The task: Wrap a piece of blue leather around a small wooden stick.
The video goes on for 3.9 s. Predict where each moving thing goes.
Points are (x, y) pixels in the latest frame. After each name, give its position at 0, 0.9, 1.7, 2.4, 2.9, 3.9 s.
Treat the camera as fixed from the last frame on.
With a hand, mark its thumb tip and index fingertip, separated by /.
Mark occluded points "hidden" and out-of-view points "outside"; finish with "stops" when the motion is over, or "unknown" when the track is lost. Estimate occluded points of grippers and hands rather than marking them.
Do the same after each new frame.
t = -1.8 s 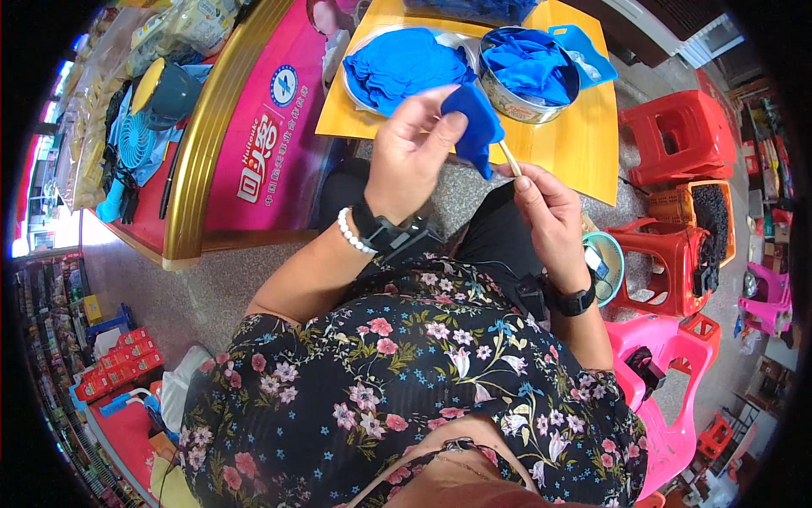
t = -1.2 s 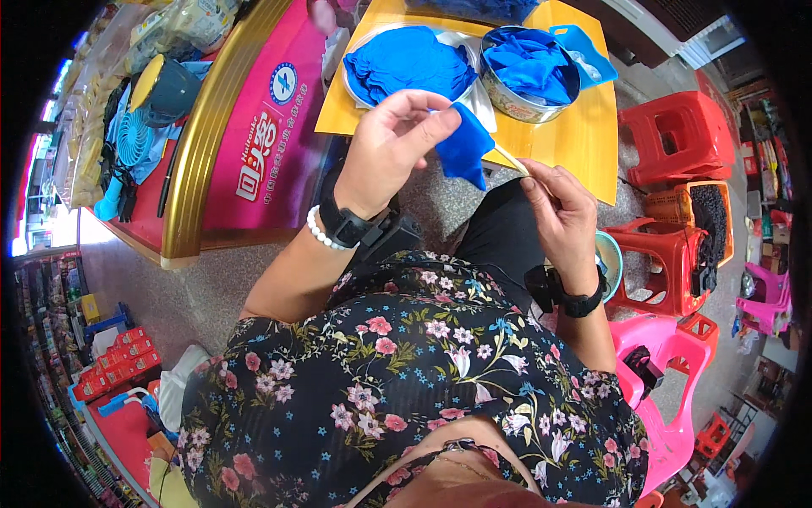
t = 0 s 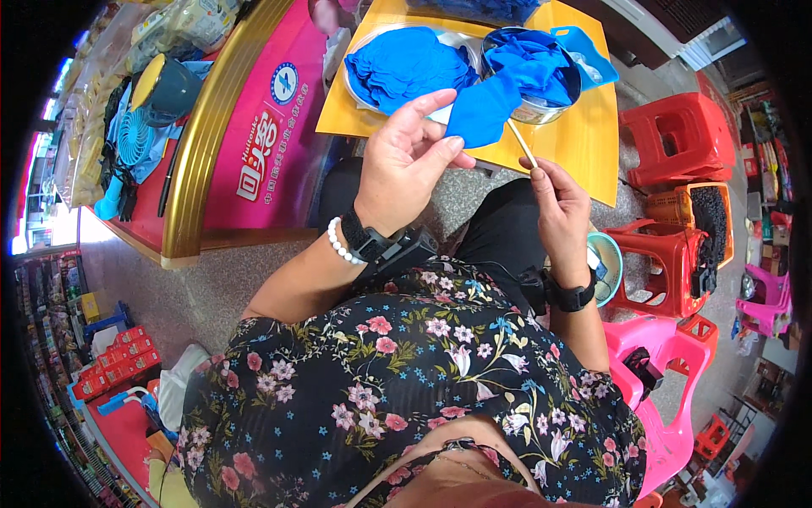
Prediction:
thin wooden stick: (519, 137) (507, 154) (497, 150) (509, 159) (519, 165) (514, 142)
blue leather piece: (482, 112) (477, 152) (457, 144) (483, 154) (478, 152) (479, 129)
left hand: (460, 142)/(452, 94) (475, 146)/(472, 161) (440, 113)/(441, 127) (472, 141)/(471, 137) (447, 121)/(458, 109) (474, 142)/(464, 100)
right hand: (536, 171)/(528, 162) (522, 180)/(513, 168) (519, 179)/(514, 166) (513, 182)/(505, 170) (529, 178)/(524, 164) (534, 174)/(531, 161)

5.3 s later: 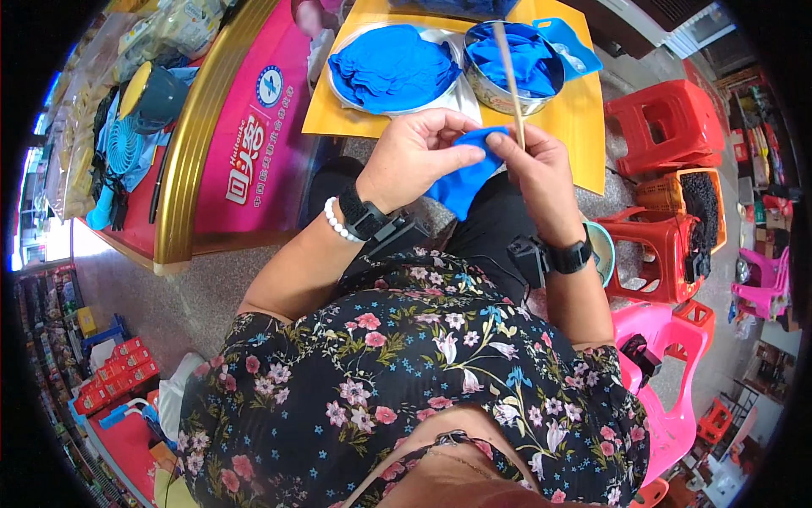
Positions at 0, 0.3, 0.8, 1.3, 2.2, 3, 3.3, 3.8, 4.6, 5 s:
thin wooden stick: (514, 95) (549, 113) (546, 106) (538, 63) (525, 98) (375, 55) (383, 56) (475, 72) (538, 108) (529, 110)
blue leather piece: (467, 173) (484, 131) (484, 132) (505, 85) hidden hidden hidden hidden hidden hidden
blue leather piece: hidden hidden hidden hidden hidden hidden (391, 45) (409, 76) (460, 129) (480, 140)
left hand: (479, 143)/(483, 136) (454, 136)/(455, 134) (440, 112)/(445, 98) (432, 121)/(442, 114) (414, 140)/(423, 137) (397, 131)/(404, 128) (392, 133)/(400, 128) (398, 89)/(412, 91) (442, 143)/(449, 130) (460, 151)/(450, 131)
right hand: (494, 139)/(489, 134) (523, 127)/(518, 127) (519, 126)/(509, 129) (531, 105)/(526, 96) (544, 115)/(538, 109) (405, 77)/(409, 63) (398, 65)/(404, 68) (440, 94)/(445, 98) (482, 137)/(486, 141) (471, 152)/(499, 154)

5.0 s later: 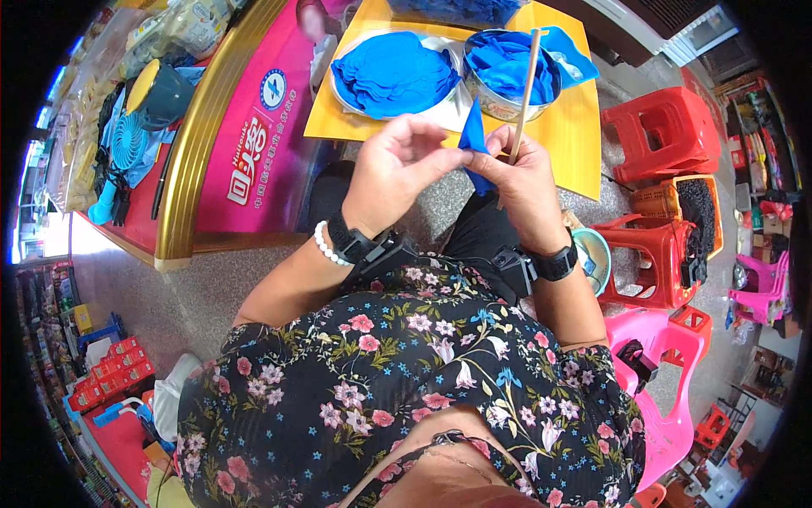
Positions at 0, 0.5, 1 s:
thin wooden stick: (523, 114) (519, 112) (475, 125)
blue leather piece: (476, 144) (443, 139) (449, 165)
left hand: (456, 154)/(446, 135) (435, 130)/(438, 128) (443, 142)/(450, 141)
right hand: (467, 155)/(494, 157) (460, 148)/(469, 143) (456, 157)/(469, 158)

